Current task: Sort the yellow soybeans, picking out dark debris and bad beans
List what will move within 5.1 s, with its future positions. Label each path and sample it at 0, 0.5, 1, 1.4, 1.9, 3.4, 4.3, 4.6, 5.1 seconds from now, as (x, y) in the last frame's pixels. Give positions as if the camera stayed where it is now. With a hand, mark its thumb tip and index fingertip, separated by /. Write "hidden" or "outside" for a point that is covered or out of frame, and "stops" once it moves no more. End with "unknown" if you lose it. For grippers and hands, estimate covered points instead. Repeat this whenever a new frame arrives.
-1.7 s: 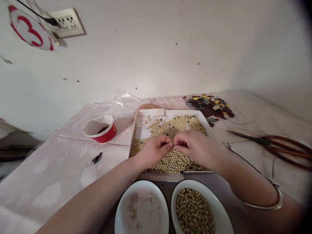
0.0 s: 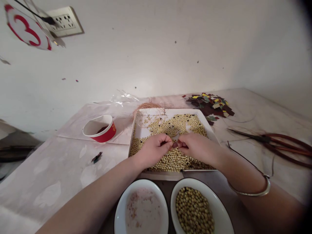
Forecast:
right hand: (183, 148)/(183, 150) (184, 147)/(184, 150) (179, 145)/(180, 148) (178, 146)/(178, 149) (189, 166)/(188, 167) (180, 143)/(180, 146) (177, 144)/(180, 149) (180, 147)/(183, 151) (184, 141)/(183, 143)

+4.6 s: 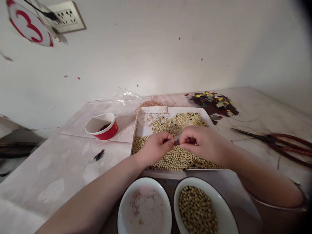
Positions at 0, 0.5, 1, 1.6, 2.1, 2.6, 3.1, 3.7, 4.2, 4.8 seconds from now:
right hand: (183, 146)/(186, 150) (187, 139)/(186, 142) (185, 142)/(187, 146) (177, 140)/(178, 142) (192, 172)/(188, 174) (188, 141)/(187, 142) (184, 142)/(186, 146) (179, 143)/(182, 146) (178, 142)/(179, 145) (178, 141)/(180, 144)

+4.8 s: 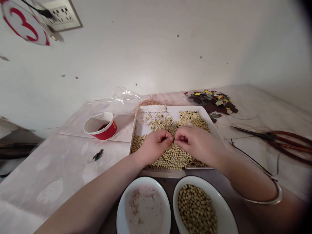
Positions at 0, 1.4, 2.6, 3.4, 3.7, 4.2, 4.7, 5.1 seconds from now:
right hand: (177, 140)/(179, 143) (187, 146)/(187, 149) (177, 141)/(180, 145) (188, 173)/(186, 176) (191, 140)/(191, 143) (187, 146)/(188, 150) (185, 149)/(185, 151) (184, 148)/(185, 151)

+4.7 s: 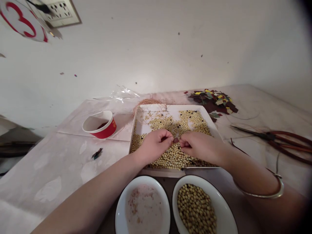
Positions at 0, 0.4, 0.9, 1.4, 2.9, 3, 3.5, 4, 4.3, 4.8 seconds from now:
right hand: (184, 148)/(185, 150) (183, 147)/(185, 150) (177, 139)/(180, 142) (177, 138)/(182, 142) (184, 148)/(184, 151) (184, 148)/(185, 151) (176, 141)/(178, 144) (180, 139)/(182, 141) (192, 178)/(187, 179) (184, 141)/(184, 144)

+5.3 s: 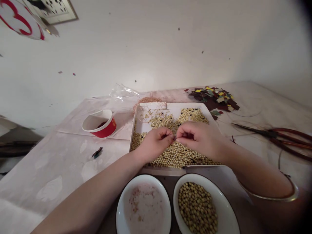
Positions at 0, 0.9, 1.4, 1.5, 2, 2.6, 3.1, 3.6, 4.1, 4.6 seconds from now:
right hand: (179, 138)/(181, 141) (179, 136)/(180, 140) (186, 148)/(186, 152) (188, 139)/(189, 141) (188, 139)/(188, 143) (186, 145)/(188, 147) (179, 141)/(181, 143) (177, 141)/(181, 141) (176, 142)/(178, 143) (175, 139)/(179, 143)

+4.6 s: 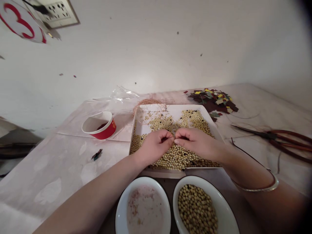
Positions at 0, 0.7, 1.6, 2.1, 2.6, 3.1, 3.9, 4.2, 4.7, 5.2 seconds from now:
small dark reddish-brown scrap: (175, 138) (174, 140) (164, 137) (176, 165) (174, 170) (181, 184) (182, 181) (181, 178) (179, 176) (180, 186)
left hand: (173, 140)/(172, 145) (175, 143)/(172, 147) (159, 138)/(157, 143) (169, 168)/(170, 173) (170, 171)/(168, 177) (183, 183)/(179, 191) (177, 180)/(176, 189) (173, 179)/(174, 187) (172, 178)/(172, 184) (181, 186)/(178, 194)
right hand: (175, 141)/(179, 145) (174, 139)/(180, 146) (200, 163)/(195, 164) (192, 160)/(192, 157) (196, 172)/(199, 180) (188, 187)/(192, 199) (200, 205)/(200, 213) (202, 157)/(201, 156) (196, 157)/(197, 160) (184, 191)/(190, 203)

